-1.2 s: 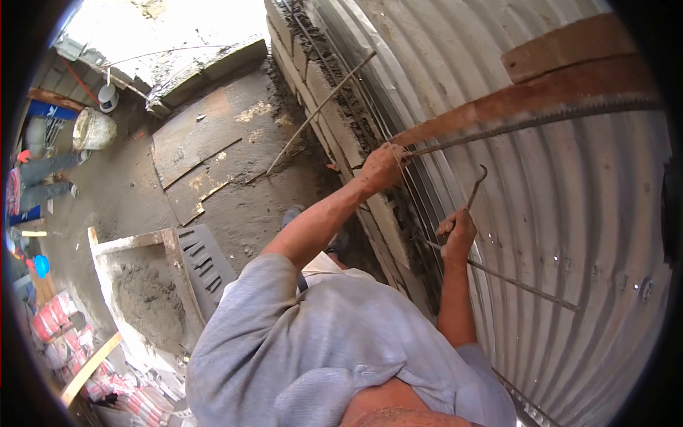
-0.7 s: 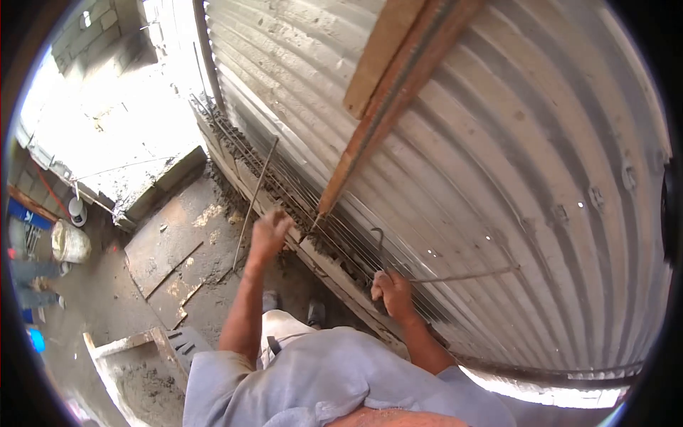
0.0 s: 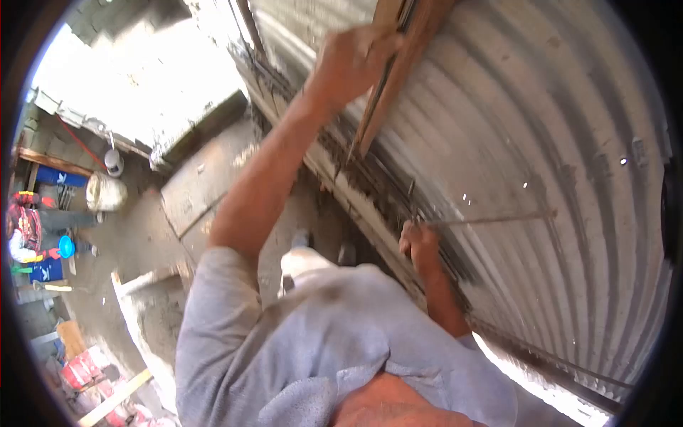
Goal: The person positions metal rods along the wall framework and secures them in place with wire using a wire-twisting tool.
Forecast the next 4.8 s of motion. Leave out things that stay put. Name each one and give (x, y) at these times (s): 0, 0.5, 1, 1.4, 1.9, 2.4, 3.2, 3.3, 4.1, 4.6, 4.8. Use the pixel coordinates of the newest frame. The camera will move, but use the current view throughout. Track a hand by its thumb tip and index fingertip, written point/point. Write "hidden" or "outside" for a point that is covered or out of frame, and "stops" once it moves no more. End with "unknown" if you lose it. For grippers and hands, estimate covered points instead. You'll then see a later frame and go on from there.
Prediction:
straight steel rebar rod: (287, 139) (287, 139) (287, 133) (298, 134) (263, 127) (210, 152) (231, 71) (247, 32) outside (337, 24) (335, 34)
hooked metal wire-twisting tool: (412, 209) (399, 219) (346, 210) (308, 192) (282, 176) (323, 222) (366, 269) (370, 273) (375, 275) stops
left hand: (395, 43)/(385, 37) (312, 60)/(311, 53) (285, 144)/(283, 143) (295, 134)/(293, 134) (260, 127)/(259, 128) (206, 160)/(204, 158) unknown
right hand: (408, 225)/(407, 240) (401, 234)/(400, 243) (342, 220)/(351, 234) (302, 200)/(314, 212) (278, 187)/(291, 199) (319, 233)/(332, 245) unknown

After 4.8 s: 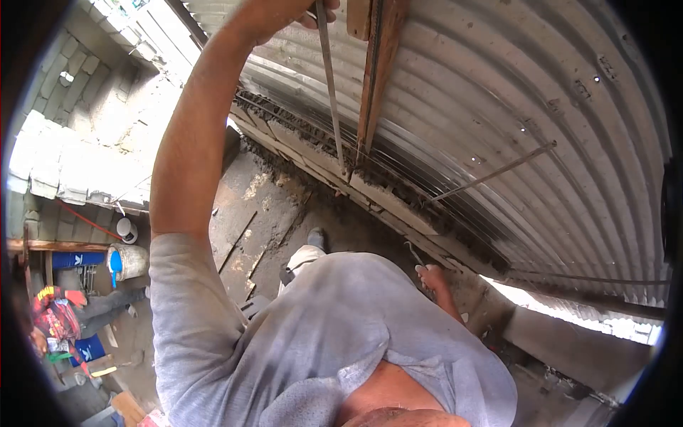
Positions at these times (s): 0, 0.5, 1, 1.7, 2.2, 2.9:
straight steel rebar rod: (324, 45) (327, 45) (334, 47) (341, 19) (307, 73) (164, 135)
left hand: outside outside (344, 65)/(336, 62) (350, 68)/(345, 59) (325, 70)/(318, 66) (175, 118)/(178, 115)

